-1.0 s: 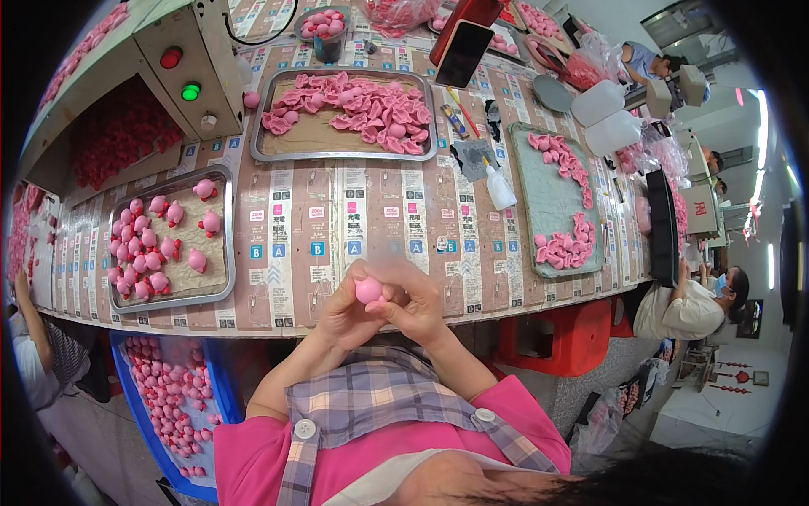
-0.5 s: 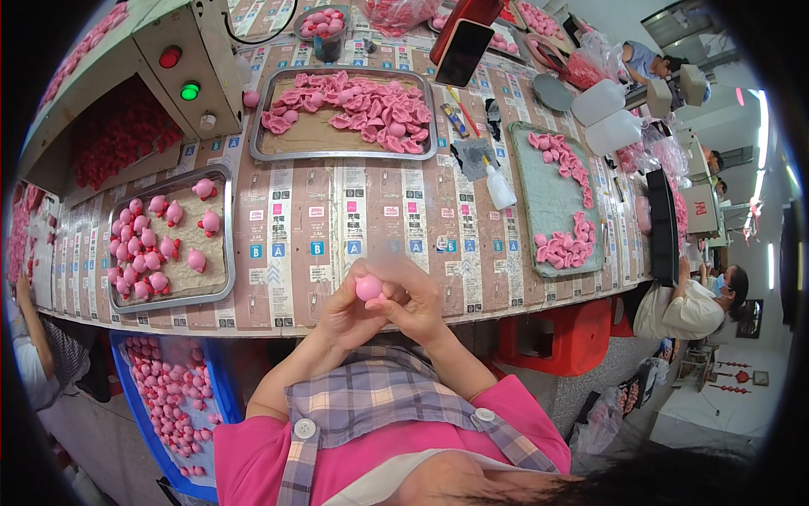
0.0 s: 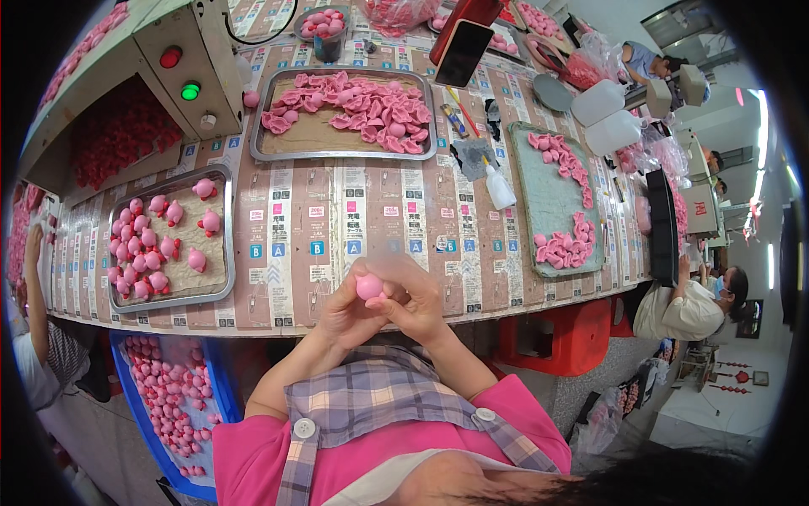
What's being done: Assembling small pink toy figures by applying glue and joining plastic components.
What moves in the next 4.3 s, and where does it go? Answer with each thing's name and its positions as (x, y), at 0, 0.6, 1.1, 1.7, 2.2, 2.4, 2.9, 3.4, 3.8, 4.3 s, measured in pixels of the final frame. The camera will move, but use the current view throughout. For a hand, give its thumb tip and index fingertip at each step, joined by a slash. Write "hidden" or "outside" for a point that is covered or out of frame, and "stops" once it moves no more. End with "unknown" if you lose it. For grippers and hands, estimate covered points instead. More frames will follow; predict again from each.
round pink toy figure with red feet: (370, 287) (376, 291) (380, 285) (377, 280) (373, 279) (373, 286) (368, 310) (371, 328) stops
left hand: (344, 277)/(369, 267) (350, 284)/(373, 276) (360, 273)/(378, 269) (372, 287)/(373, 260) (382, 296)/(370, 252) (378, 297)/(377, 268) (373, 321)/(373, 301) (374, 336)/(378, 316) (378, 339)/(381, 321) (381, 338)/(383, 323)
right hand: (365, 304)/(374, 274) (370, 311)/(379, 275) (369, 307)/(383, 269) (377, 295)/(386, 263) (377, 292)/(382, 265) (377, 300)/(382, 277) (384, 320)/(384, 297) (380, 326)/(368, 311) (379, 327)/(372, 316) (380, 328)/(377, 319)

